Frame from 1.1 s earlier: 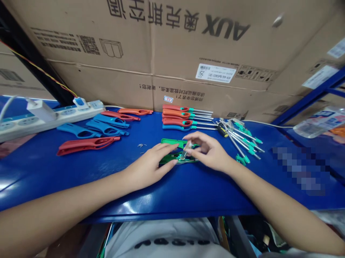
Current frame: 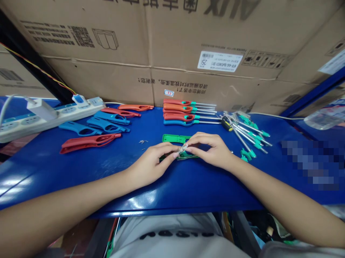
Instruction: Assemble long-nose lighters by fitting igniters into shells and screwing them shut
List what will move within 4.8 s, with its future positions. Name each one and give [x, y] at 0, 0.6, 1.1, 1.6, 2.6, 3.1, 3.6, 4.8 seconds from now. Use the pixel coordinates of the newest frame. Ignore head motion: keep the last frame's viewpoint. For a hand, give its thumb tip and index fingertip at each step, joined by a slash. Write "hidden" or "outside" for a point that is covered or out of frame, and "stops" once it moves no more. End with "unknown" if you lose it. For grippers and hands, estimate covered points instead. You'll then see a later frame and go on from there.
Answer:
small clear igniter unit: [182, 150] [172, 143] [171, 143] [174, 146] [175, 148] stops
left hand: [179, 154]/[186, 154] [172, 140]/[168, 153] [177, 144]/[178, 146] [177, 146]/[179, 146] [177, 148]/[180, 147] [178, 149]/[181, 147] [178, 150]/[181, 148] [179, 152]/[183, 149]
right hand: [187, 149]/[184, 149] [184, 158]/[184, 158] [185, 147]/[187, 148] [186, 149]/[187, 152] [187, 150]/[187, 152] [186, 150]/[186, 152] [186, 151]/[186, 153] [186, 147]/[188, 151]

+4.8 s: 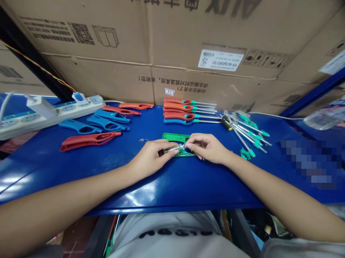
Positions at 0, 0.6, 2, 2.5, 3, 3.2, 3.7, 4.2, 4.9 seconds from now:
left hand: [179, 151]/[183, 148] [179, 151]/[183, 148] [180, 154]/[183, 153] [175, 150]/[177, 145] [173, 153]/[176, 151] stops
right hand: [186, 146]/[188, 149] [185, 147]/[187, 150] [184, 147]/[188, 150] [187, 145]/[186, 146] [187, 145]/[186, 147] [188, 145]/[187, 147] [188, 145]/[187, 147] [189, 151]/[182, 150] [190, 159]/[180, 153]

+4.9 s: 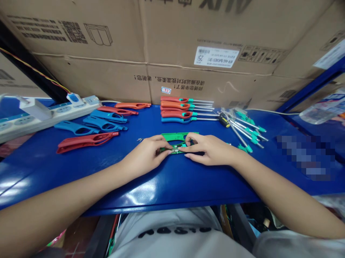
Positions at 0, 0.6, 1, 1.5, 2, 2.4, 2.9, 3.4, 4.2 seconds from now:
left hand: [170, 151]/[174, 151] [171, 151]/[174, 151] [174, 152]/[174, 151] [174, 152]/[174, 152] [174, 152]/[174, 151] [173, 153]/[173, 153] [175, 162]/[185, 155] stops
right hand: [189, 156]/[178, 151] [189, 160]/[179, 152] [188, 161]/[179, 152] [188, 161]/[179, 154] [189, 159]/[179, 153] [193, 153]/[186, 151] [192, 153]/[191, 154] [194, 155]/[192, 158] [196, 158]/[191, 160]

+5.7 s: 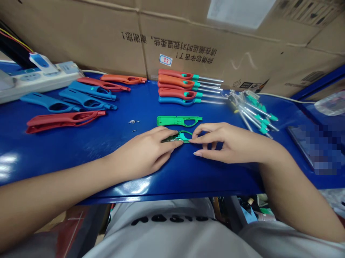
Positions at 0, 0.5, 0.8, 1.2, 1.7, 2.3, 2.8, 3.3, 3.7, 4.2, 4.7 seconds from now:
right hand: [197, 156]/[190, 153] [196, 156]/[191, 154] [197, 156]/[191, 154] [197, 155]/[191, 153] [198, 154]/[192, 152] [198, 151]/[195, 150] [193, 153]/[187, 149] [191, 153]/[186, 152] [190, 154]/[188, 154] [190, 152]/[186, 152] [196, 142]/[191, 144]

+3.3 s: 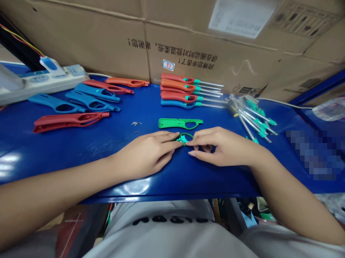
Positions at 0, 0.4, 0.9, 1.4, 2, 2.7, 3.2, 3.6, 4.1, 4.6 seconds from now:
right hand: [192, 155]/[187, 153] [191, 155]/[189, 156] [192, 154]/[187, 154] [197, 144]/[192, 146] [200, 148]/[193, 151] [198, 156]/[188, 152] [197, 158]/[186, 152] [194, 157]/[184, 149] [196, 161]/[186, 153] [197, 161]/[189, 155]

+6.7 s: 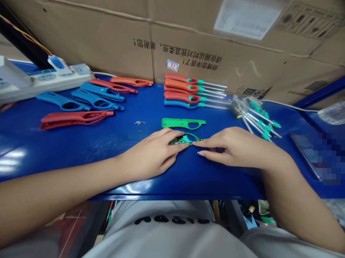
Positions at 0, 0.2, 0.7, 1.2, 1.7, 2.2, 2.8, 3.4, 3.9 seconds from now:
green lighter shell cover half: [183, 123] [183, 123] [185, 124] [186, 125] [181, 136] [180, 139] stops
left hand: [177, 154]/[191, 146] [177, 153]/[191, 146] [176, 148]/[189, 144] [176, 136]/[184, 122] [170, 144]/[169, 137] [165, 148]/[166, 139] [167, 148]/[166, 141] stops
right hand: [202, 155]/[192, 148] [202, 154]/[192, 148] [201, 130]/[199, 130] [204, 117]/[203, 117] [194, 143]/[188, 130] [191, 147]/[185, 136] stops

